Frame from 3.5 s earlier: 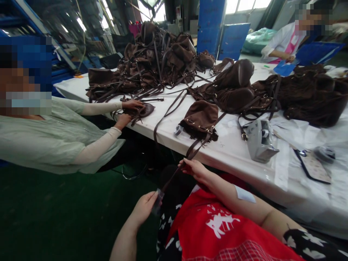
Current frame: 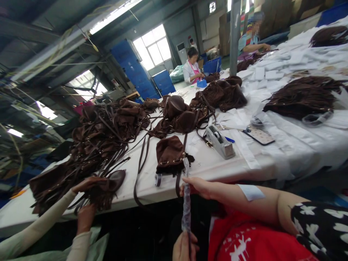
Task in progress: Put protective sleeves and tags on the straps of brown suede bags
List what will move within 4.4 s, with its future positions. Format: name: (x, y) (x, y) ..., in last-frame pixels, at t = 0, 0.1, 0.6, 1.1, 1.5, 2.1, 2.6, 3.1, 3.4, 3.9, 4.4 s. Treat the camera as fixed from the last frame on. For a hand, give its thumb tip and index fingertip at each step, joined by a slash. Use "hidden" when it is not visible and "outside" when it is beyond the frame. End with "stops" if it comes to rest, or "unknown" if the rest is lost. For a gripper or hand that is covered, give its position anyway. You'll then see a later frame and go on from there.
translucent plastic strap sleeve: (186, 203) (186, 204) (183, 219) (182, 227) (186, 207) (189, 203) (193, 221) (186, 209) (192, 234) (207, 193) (195, 213)
left hand: (185, 230)/(195, 242) (186, 229)/(197, 241) outside/(159, 259) outside (193, 251)/(193, 251) (186, 252)/outside (192, 252)/(198, 256) outside outside (157, 213)/(150, 209) (144, 213)/(149, 214)
right hand: (181, 178)/(181, 191) (181, 196)/(178, 201) (177, 196)/(181, 207) (194, 253)/(177, 247) (181, 221)/(186, 226) (185, 175)/(182, 192) (194, 219)/(178, 220) (192, 175)/(184, 174) (202, 224)/(174, 200) (185, 198)/(189, 204) (199, 199)/(193, 197)

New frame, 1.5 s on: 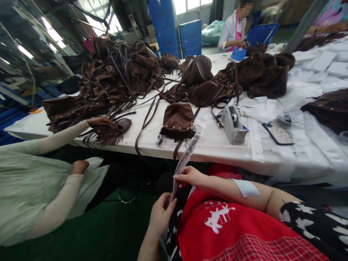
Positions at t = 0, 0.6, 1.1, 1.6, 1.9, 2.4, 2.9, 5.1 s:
translucent plastic strap sleeve: (180, 168) (185, 165) (185, 179) (180, 169) (182, 187) (205, 164) (189, 175) (211, 176)
left hand: (176, 198)/(175, 198) (171, 197)/(175, 206) (178, 199)/(181, 202) (160, 218)/(163, 229) (169, 220)/(169, 233) (155, 162)/(149, 157) (144, 159)/(147, 161) (207, 142)/(205, 140)
right hand: (173, 176)/(176, 181) (189, 142)/(181, 156) (185, 178)/(171, 174) (195, 145)/(186, 142) (193, 184)/(174, 158) (183, 160)/(185, 166) (197, 165)/(191, 162) unknown

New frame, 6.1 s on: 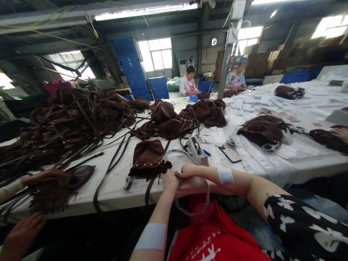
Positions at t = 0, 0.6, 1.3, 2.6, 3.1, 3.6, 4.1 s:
translucent plastic strap sleeve: (196, 210) (187, 201) (174, 176) (173, 177) (176, 180) (175, 181) (172, 175)
left hand: (175, 175)/(178, 174) (173, 176)/(173, 175) (175, 175)/(174, 178) (172, 178)/(170, 176) (171, 177)/(173, 175) (171, 177)/(174, 175) (172, 178)/(170, 180)
right hand: (179, 175)/(183, 175) (176, 178)/(179, 177) (176, 179)/(177, 178) (175, 181)/(179, 179) (180, 184)/(179, 179) (176, 185)/(174, 181) (174, 178)/(178, 178)

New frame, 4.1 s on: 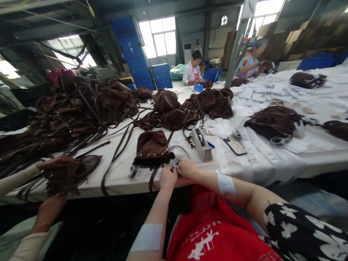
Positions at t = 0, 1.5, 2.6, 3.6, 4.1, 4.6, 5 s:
translucent plastic strap sleeve: (175, 165) (176, 170) (172, 167) (172, 167) (174, 172) (172, 173) (172, 174)
slim paper tag: hidden hidden hidden hidden (221, 135) (216, 129) (202, 138)
left hand: (175, 168)/(173, 171) (172, 169)/(170, 167) (177, 174)/(178, 173) (172, 177)/(177, 172) (171, 173)/(172, 174) (170, 174)/(171, 177) (168, 173)/(171, 180)
right hand: (177, 169)/(181, 169) (180, 179)/(179, 173) (178, 175)/(178, 170) (186, 163)/(185, 156) (218, 135)/(220, 134) (219, 129)/(220, 131) (204, 141)/(206, 146)

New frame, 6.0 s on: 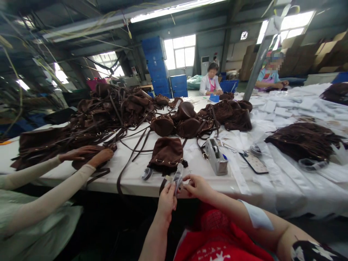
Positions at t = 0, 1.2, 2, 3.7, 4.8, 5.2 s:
translucent plastic strap sleeve: (177, 179) (172, 183) (179, 173) (183, 175) stops
slim paper tag: (182, 183) (173, 181) (176, 177) (182, 179) stops
piece of clear tape: hidden hidden hidden (222, 173) (186, 180) (184, 179)
left hand: (176, 182)/(178, 189) (179, 184)/(178, 187) (178, 177)/(177, 177) (185, 179)/(181, 178) (186, 178)/(184, 177) (182, 176)/(183, 179)
right hand: (182, 186)/(181, 185) (177, 182)/(173, 181) (194, 169)/(188, 162) (222, 171)/(223, 173) (185, 182)/(189, 186) (185, 184)/(184, 185)

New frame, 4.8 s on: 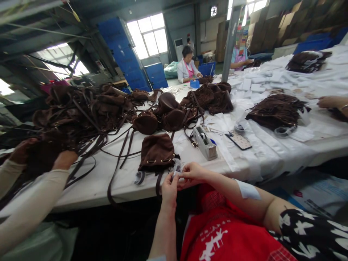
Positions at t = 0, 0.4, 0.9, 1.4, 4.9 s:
brown suede fringed bag: (157, 153) (157, 153) (157, 153) (157, 153) (171, 122)
left hand: (179, 172)/(177, 172) (174, 171)/(176, 174) (171, 174)/(175, 176) (173, 175)/(176, 179) (81, 151)/(74, 148)
right hand: (178, 177)/(183, 179) (180, 178)/(178, 180) (176, 180)/(177, 184) (179, 178)/(181, 178) (174, 120)/(168, 116)

